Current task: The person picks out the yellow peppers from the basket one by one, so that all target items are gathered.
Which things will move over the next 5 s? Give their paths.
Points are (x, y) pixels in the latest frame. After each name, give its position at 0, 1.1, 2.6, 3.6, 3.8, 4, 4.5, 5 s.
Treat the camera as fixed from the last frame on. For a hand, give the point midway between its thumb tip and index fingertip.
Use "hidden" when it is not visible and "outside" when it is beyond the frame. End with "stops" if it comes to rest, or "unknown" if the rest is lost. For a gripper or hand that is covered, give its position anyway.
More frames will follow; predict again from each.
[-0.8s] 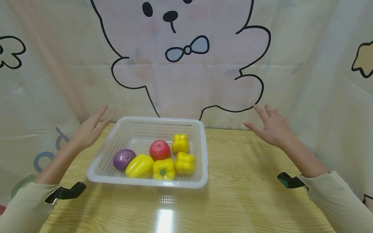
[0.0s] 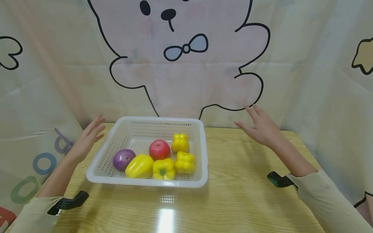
left hand: (102, 119) (107, 128) (109, 132) stops
right hand: (243, 113) (228, 110) (203, 108) (185, 113) (182, 115) (181, 118) (177, 125) (176, 130)

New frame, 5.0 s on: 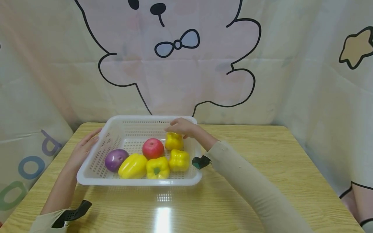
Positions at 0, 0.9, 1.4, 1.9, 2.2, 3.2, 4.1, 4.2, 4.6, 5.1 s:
yellow bell pepper: (174, 141) (174, 142) (174, 141) (171, 134) (168, 131) (171, 130) (174, 131) stops
right hand: (170, 128) (167, 136) (167, 133) (165, 127) (163, 126) (169, 125) (172, 127) stops

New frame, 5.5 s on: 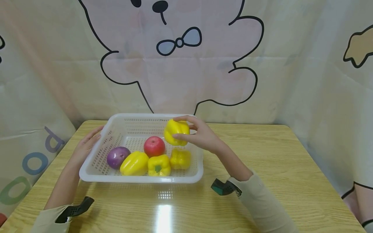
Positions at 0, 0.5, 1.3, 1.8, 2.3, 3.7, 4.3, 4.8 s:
yellow bell pepper: (177, 132) (181, 132) (190, 131) (197, 128) (204, 124) (218, 123) (219, 125) (219, 127)
right hand: (177, 128) (181, 128) (191, 126) (199, 125) (208, 121) (220, 119) (220, 122) (221, 124)

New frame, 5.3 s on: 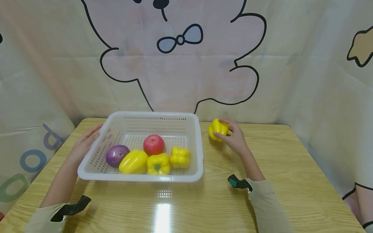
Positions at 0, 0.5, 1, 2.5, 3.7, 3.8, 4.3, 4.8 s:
yellow bell pepper: (219, 130) (217, 133) (217, 134) (216, 136) stops

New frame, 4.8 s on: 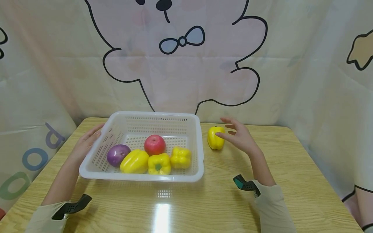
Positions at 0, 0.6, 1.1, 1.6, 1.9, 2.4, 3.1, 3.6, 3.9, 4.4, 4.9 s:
right hand: (222, 126) (220, 124) (216, 125) (211, 126) (206, 127) (199, 127) (187, 131) (180, 134) (176, 137) (171, 143) (173, 148)

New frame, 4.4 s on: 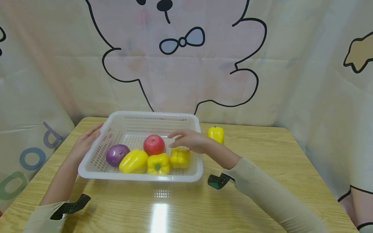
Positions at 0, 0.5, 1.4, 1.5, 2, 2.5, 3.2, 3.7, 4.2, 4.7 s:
yellow bell pepper: (180, 158) (180, 158) (179, 159) (179, 159) (178, 160) (178, 162) (177, 158) (177, 154) (176, 149) (174, 143)
right hand: (171, 143) (173, 148) (171, 153) (171, 153) (170, 155) (169, 158) (168, 154) (168, 150) (168, 145) (167, 139)

